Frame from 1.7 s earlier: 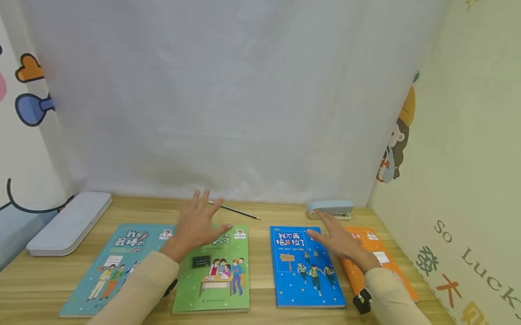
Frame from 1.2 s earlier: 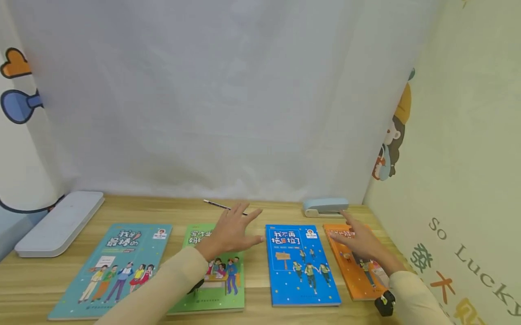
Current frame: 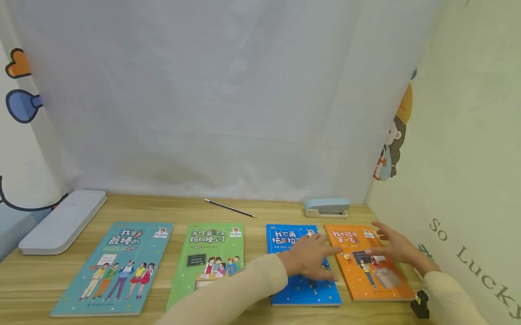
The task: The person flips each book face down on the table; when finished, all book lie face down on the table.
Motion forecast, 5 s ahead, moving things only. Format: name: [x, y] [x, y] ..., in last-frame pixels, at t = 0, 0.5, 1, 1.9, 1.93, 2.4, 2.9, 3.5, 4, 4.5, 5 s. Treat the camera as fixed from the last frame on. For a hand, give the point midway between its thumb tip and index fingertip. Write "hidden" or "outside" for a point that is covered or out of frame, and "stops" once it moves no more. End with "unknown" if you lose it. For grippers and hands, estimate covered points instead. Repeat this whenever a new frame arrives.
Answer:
orange book: [367, 260] [367, 260] [367, 260] [367, 260] [367, 260] [367, 260] [367, 260] [366, 256] [370, 249] [372, 241] [370, 228]
left hand: [334, 256] [349, 269] [349, 282] [350, 283] [350, 282] [350, 283] [350, 283] [350, 284] [350, 283] [351, 271] [356, 263]
right hand: [359, 233] [356, 227] [352, 225] [351, 222] [351, 222] [354, 219] [357, 222] [358, 218] [362, 209] [368, 198] [378, 186]

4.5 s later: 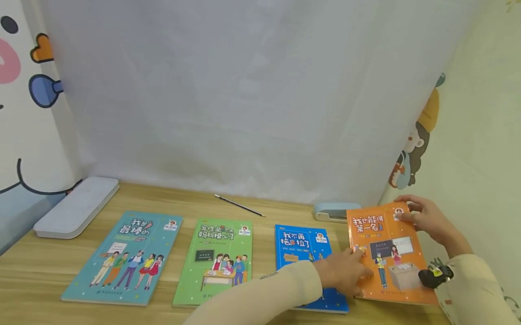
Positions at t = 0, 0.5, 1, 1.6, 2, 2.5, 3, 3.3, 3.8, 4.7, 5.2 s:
orange book: [389, 253] [387, 238] [388, 236] [388, 234] [391, 229] [386, 235] [385, 232] [388, 230] [388, 228] [385, 230] [385, 234]
left hand: [360, 280] [367, 272] [386, 266] [391, 261] [381, 249] [369, 235] [365, 227] [367, 222] [366, 221] [362, 222] [360, 227]
right hand: [383, 206] [395, 194] [401, 194] [400, 197] [400, 196] [397, 195] [409, 192] [401, 200] [389, 211] [394, 217] [399, 216]

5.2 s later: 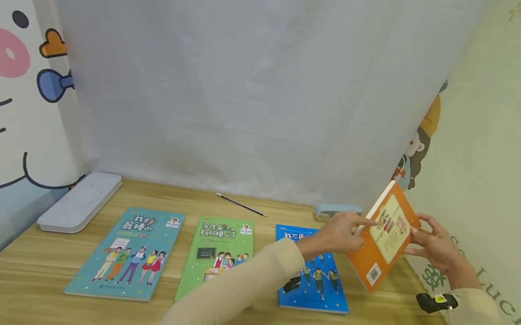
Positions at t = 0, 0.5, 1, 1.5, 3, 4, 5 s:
orange book: [385, 235] [387, 246] [390, 260] [389, 267] [380, 271] stops
left hand: [361, 227] [355, 240] [355, 257] [358, 269] [357, 271] [337, 258] [295, 290]
right hand: [399, 218] [400, 219] [394, 226] [389, 232] [377, 241] [357, 220] [312, 224]

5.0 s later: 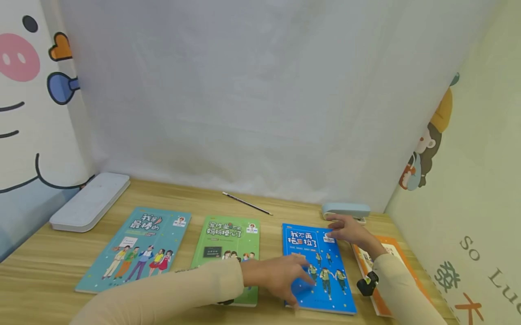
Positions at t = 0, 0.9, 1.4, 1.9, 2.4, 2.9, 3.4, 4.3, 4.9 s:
blue book: [317, 267] [317, 267] [317, 267] [318, 265] [320, 260] [320, 243] [319, 231] [327, 218] [325, 223]
left hand: [301, 290] [298, 293] [298, 293] [298, 292] [304, 276] [325, 256] [342, 260] [327, 231] [318, 225]
right hand: [319, 224] [321, 224] [320, 228] [321, 224] [326, 214] [334, 197] [337, 190] [344, 188] [341, 186]

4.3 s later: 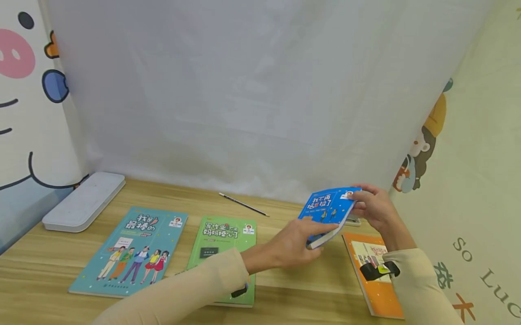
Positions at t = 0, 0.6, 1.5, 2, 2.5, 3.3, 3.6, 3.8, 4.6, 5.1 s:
blue book: [323, 218] [321, 224] [321, 226] [323, 221] [322, 217] [321, 221] [322, 220] [320, 222] [311, 225] [312, 230]
left hand: [324, 232] [315, 226] [309, 216] [307, 209] [305, 206] [306, 213] [306, 216] [307, 218] [291, 218] [288, 219]
right hand: [340, 189] [337, 187] [337, 182] [337, 190] [330, 199] [329, 208] [332, 209] [333, 210] [332, 210] [335, 204]

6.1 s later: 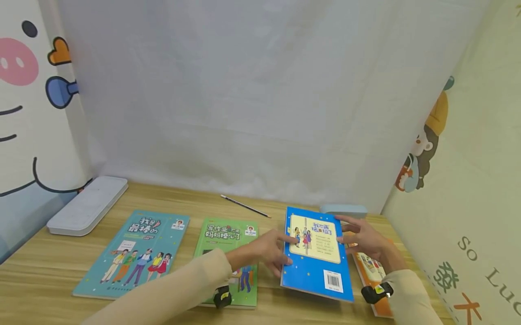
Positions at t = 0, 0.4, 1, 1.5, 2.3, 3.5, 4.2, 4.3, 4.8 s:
blue book: [315, 253] [316, 261] [318, 267] stops
left hand: [290, 248] [291, 259] [294, 263] [295, 263] [291, 263] [228, 250] [219, 282] [219, 284] [220, 287]
right hand: [327, 223] [325, 233] [326, 237] [327, 237] [330, 233] [267, 216] [246, 219] stops

